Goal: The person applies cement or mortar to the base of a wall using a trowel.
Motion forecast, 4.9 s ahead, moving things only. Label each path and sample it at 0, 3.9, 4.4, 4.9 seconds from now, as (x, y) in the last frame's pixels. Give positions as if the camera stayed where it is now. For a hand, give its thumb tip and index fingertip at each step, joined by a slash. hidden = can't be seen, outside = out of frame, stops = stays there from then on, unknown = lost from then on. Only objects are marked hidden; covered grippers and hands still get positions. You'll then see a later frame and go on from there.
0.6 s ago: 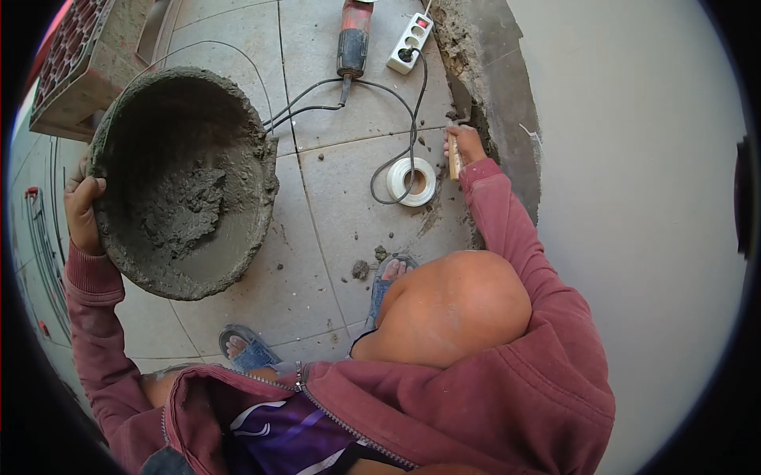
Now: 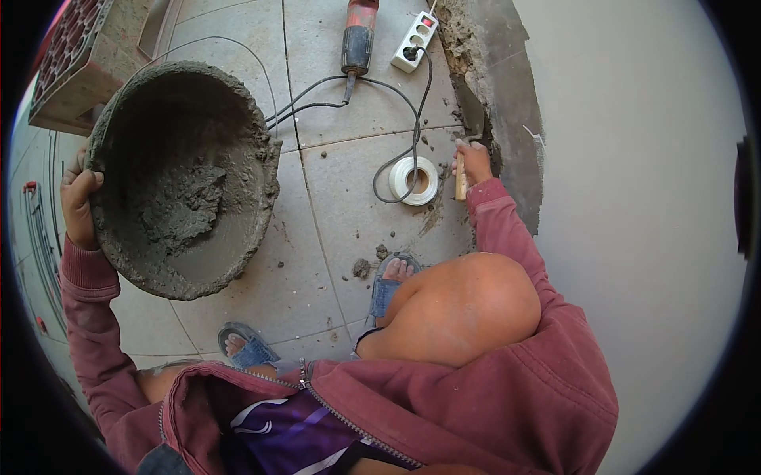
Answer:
wooden-handled trowel: (468, 134) (467, 164) (480, 167) (486, 138)
right hand: (457, 143)/(459, 150) (456, 172)/(462, 176) (468, 173)/(469, 182) (470, 140)/(469, 150)

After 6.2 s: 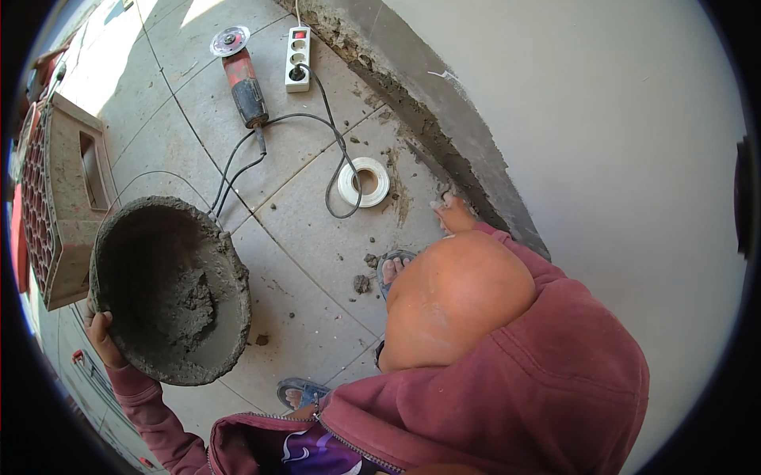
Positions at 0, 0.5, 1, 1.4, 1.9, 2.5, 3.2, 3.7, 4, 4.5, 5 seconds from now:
mortar bucket: (169, 290) (172, 288) (176, 286) (171, 285) (156, 311) (161, 308) (164, 292) (158, 300) (161, 300) (155, 315) (154, 321)
wooden-handled trowel: (444, 191) (431, 163) (392, 110) (405, 100) (162, 208) (210, 268) (210, 268) (210, 268) (210, 268) (192, 264) (207, 293)
white power strip: (297, 58) (297, 58) (297, 58) (297, 58) (297, 58) (297, 58) (275, 48) (228, 7) (198, 55) stops
right hand: (434, 203)/(441, 206) (429, 171)/(439, 167) (389, 131)/(399, 125) (383, 122)/(392, 126) (174, 240)/(175, 228) (174, 220)/(183, 201) (268, 51)/(262, 45) (153, 31)/(173, 19) (147, 122)/(154, 94) (217, 268)/(207, 251) (212, 301)/(213, 284)

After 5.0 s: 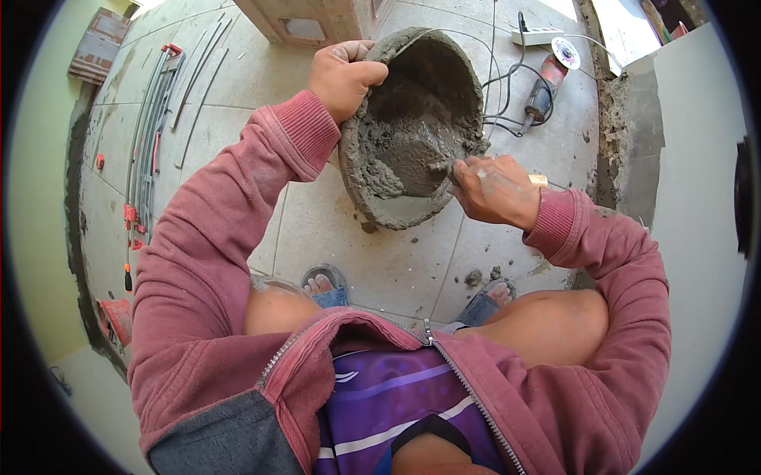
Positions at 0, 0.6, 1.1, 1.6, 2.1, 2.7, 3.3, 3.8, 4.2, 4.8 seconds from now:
mortar bucket: (411, 128) (431, 129) (437, 129) (433, 128) (430, 128) (430, 127) (430, 126) (429, 125) (437, 126) (446, 129)
wooden-handled trowel: (449, 167) (525, 203) (609, 200) (590, 189) (588, 178) (598, 187) (598, 150) (601, 160) stops
left hand: (385, 71)/(392, 58) (374, 74)/(397, 52) (378, 76)/(404, 54) (374, 74)/(398, 54) (371, 75)/(394, 53) (368, 74)/(393, 49) (364, 75)/(390, 52) (363, 75)/(387, 52) (376, 75)/(400, 50) (390, 75)/(412, 49)
right hand: (464, 179)/(471, 171) (541, 229)/(547, 222) (606, 202)/(602, 208) (579, 194)/(577, 193) (577, 180)/(575, 182) (586, 193)/(590, 196) (586, 147)/(584, 152) (588, 161)/(587, 166) stops

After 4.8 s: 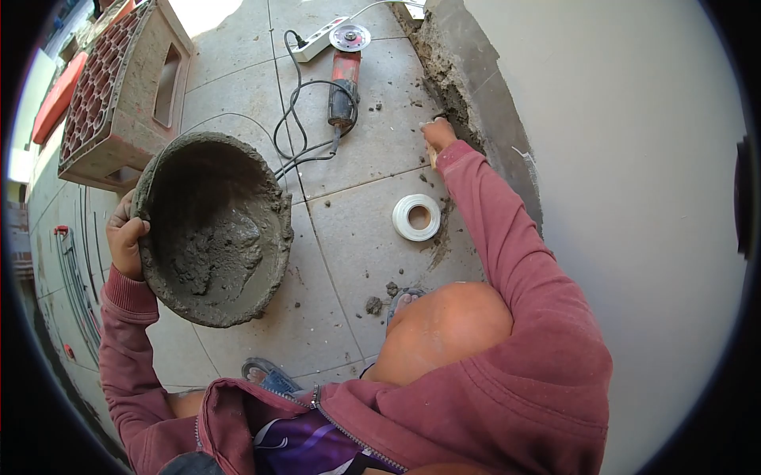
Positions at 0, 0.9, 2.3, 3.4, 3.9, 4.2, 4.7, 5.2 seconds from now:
mortar bucket: (213, 229) (208, 233) (202, 236) (207, 235) (201, 235) (202, 234) (198, 238) (186, 251)
wooden-handled trowel: (436, 115) (455, 139) (470, 148) (450, 135) (459, 163) (452, 149) (465, 149) (259, 229)
right hand: (421, 125)/(424, 129) (441, 156)/(449, 153) (454, 159)/(457, 163) (439, 146)/(441, 149) (453, 176)/(457, 179) (443, 160)/(448, 164) (446, 164)/(448, 164) (273, 243)/(280, 228)

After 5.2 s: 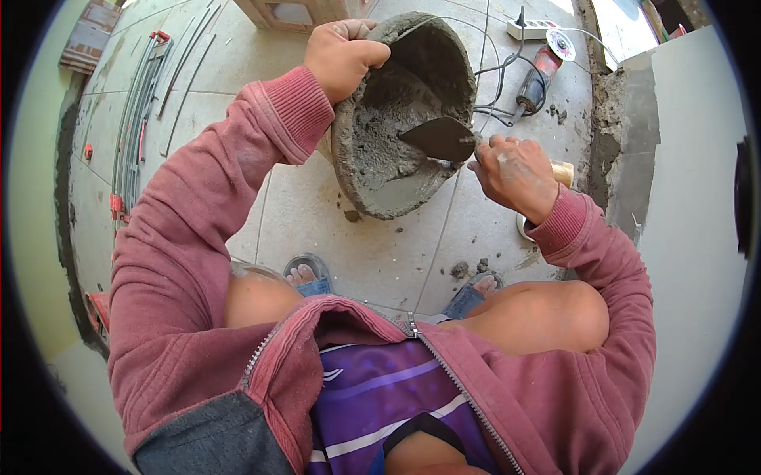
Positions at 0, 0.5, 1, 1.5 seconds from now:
mortar bucket: (403, 115) (421, 118) stops
wooden-handled trowel: (471, 146) (461, 177) (568, 177) (596, 184)
left hand: (384, 53)/(392, 41) (392, 61)/(405, 43) (363, 56)/(391, 32) (359, 57)/(388, 34)
right hand: (479, 166)/(492, 158) (478, 183)/(489, 190) (586, 181)/(577, 190) (587, 194)/(582, 196)

